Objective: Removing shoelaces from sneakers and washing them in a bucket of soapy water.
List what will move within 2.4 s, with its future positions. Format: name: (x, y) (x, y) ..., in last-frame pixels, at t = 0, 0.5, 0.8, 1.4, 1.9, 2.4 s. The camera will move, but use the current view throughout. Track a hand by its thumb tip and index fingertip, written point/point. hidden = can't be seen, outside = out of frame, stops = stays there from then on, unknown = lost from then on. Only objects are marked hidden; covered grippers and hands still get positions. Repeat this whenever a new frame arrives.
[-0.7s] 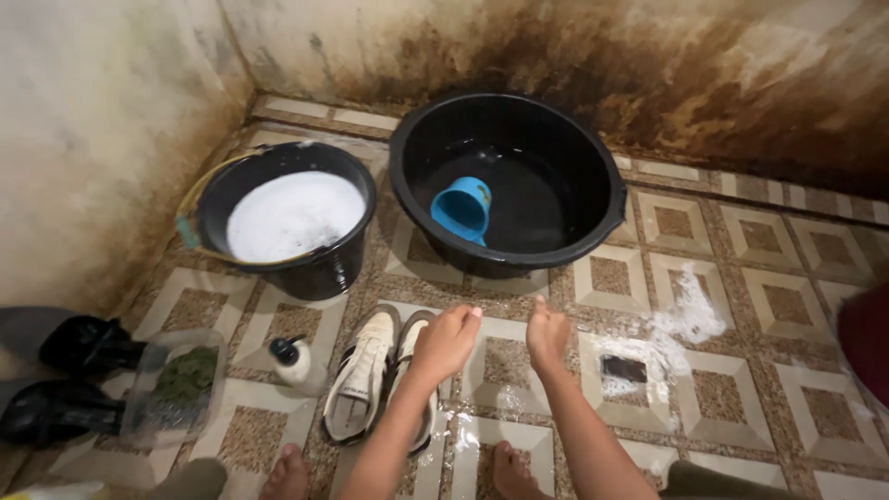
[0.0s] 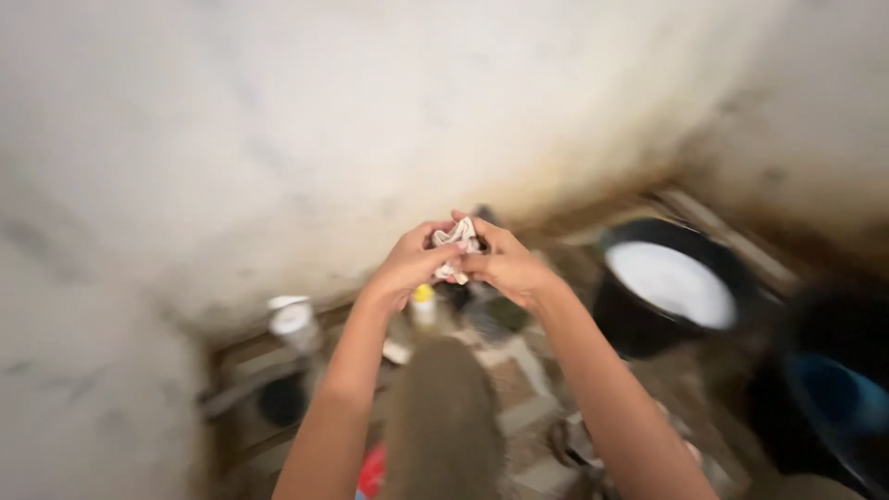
bundle of white shoelaces: (454, 247) (232, 292) (249, 294) (264, 304) (276, 283) hidden
left hand: (463, 246)/(463, 231) (237, 289)/(239, 283) (248, 308)/(253, 306) (271, 325)/(253, 340) (402, 220)/(376, 187) (773, 384)/(771, 354)
right hand: (461, 263)/(451, 219) (262, 276)/(263, 278) (282, 277)/(283, 266) (271, 283)/(269, 264) (441, 234)/(441, 217) (792, 447)/(783, 432)

